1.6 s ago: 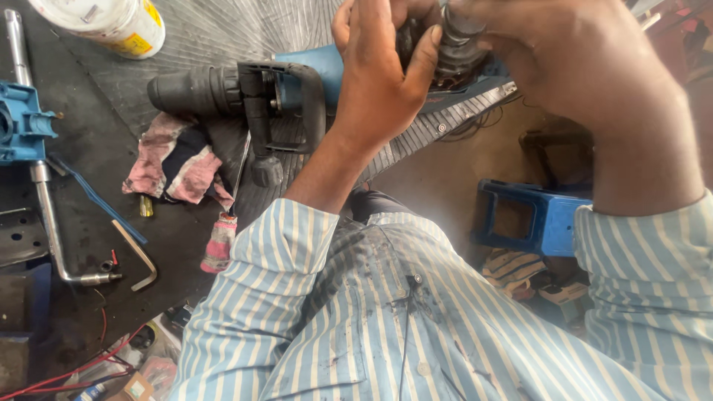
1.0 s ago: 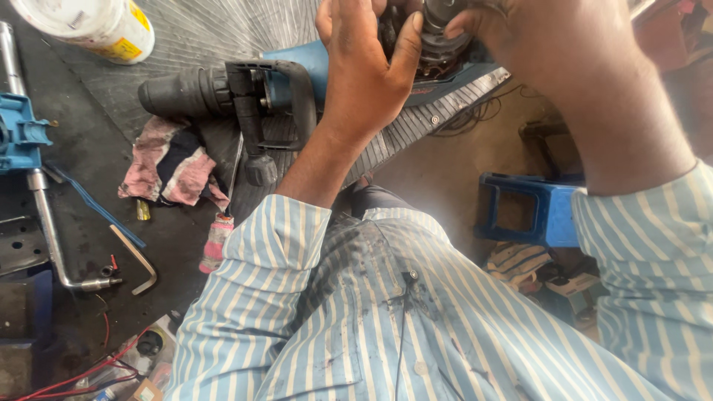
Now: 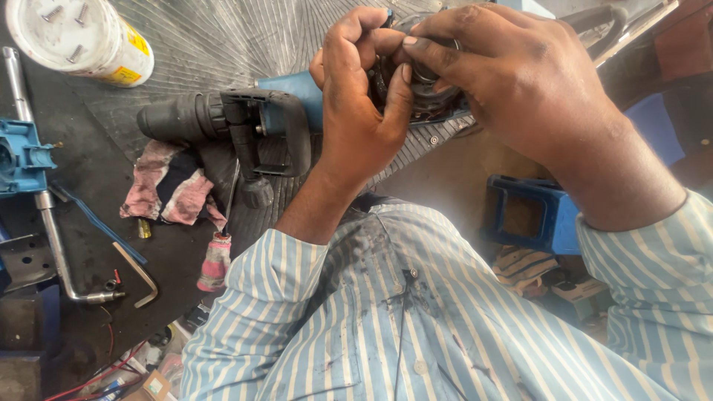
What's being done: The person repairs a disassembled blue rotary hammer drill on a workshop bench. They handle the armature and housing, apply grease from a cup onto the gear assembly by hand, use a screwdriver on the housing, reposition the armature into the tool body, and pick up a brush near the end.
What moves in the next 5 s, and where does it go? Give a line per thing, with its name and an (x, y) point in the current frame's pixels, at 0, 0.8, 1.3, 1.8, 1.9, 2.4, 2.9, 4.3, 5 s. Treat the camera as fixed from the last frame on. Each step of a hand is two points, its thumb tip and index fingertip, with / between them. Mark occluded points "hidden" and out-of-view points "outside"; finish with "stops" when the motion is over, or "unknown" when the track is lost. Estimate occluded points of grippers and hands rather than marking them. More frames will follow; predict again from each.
blue rotary hammer drill: (312, 100) (501, 38) (480, 36) (478, 21) (488, 15) (487, 34) (340, 80) (312, 86) (314, 81)
metal motor armature: (429, 76) (447, 81) hidden hidden hidden (431, 48) (434, 44) (445, 50) (429, 44)
left hand: (406, 71)/(376, 25) (409, 75)/(445, 41) (412, 96)/(435, 59) (421, 92)/(415, 71) (424, 85)/(416, 62) (432, 103)/outside (458, 97)/outside (458, 95)/(443, 2) (471, 105)/outside
right hand: (445, 77)/(413, 48) (492, 86)/(588, 38) (462, 109)/outside (442, 79)/outside (442, 79)/outside (442, 92)/outside (531, 126)/(517, 76) (459, 69)/(482, 27) (479, 72)/(443, 30)

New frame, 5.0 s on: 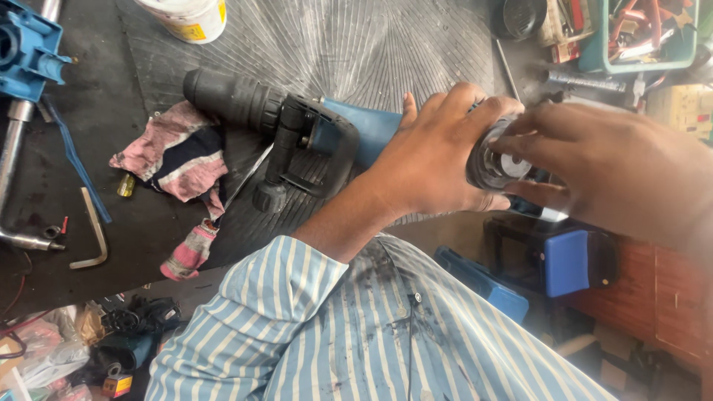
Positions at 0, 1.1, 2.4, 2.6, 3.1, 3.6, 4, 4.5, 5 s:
blue rotary hammer drill: (377, 131) (402, 142) (394, 109) (395, 109) (397, 104) (392, 106) (398, 101) (405, 96) (401, 94)
metal motor armature: (504, 159) (500, 156) (500, 156) (500, 156) (499, 179) (482, 175) (471, 206) (497, 210) (492, 210)
left hand: (501, 211)/(516, 108) (473, 159)/(468, 85) (395, 214)/(409, 154) (391, 219)/(407, 163) (410, 214)/(404, 158) (408, 211)/(397, 165) (414, 208)/(400, 159) (418, 204)/(402, 154) (265, 177)/(252, 161)
right hand: (519, 190)/(504, 146) (636, 244)/(609, 231) (483, 163)/(500, 150) (497, 156)/(509, 141) (429, 210)/(440, 161) (430, 209)/(437, 165) (430, 202)/(439, 158) stops

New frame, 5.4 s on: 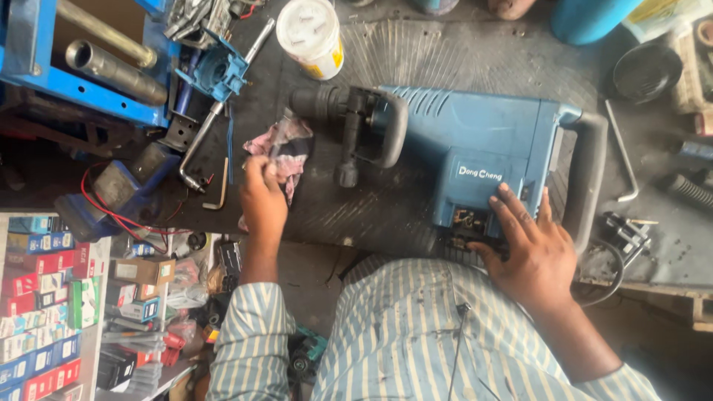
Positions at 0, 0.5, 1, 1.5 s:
blue rotary hammer drill: (468, 136) (467, 139) (457, 145) (459, 143)
screwdriver with pink wrapped handle: (258, 192) (242, 183) (219, 186) (358, 310)
left hand: (276, 152)/(273, 148) (236, 156)/(235, 149) (214, 206)/(190, 196) (318, 348)/(309, 296)

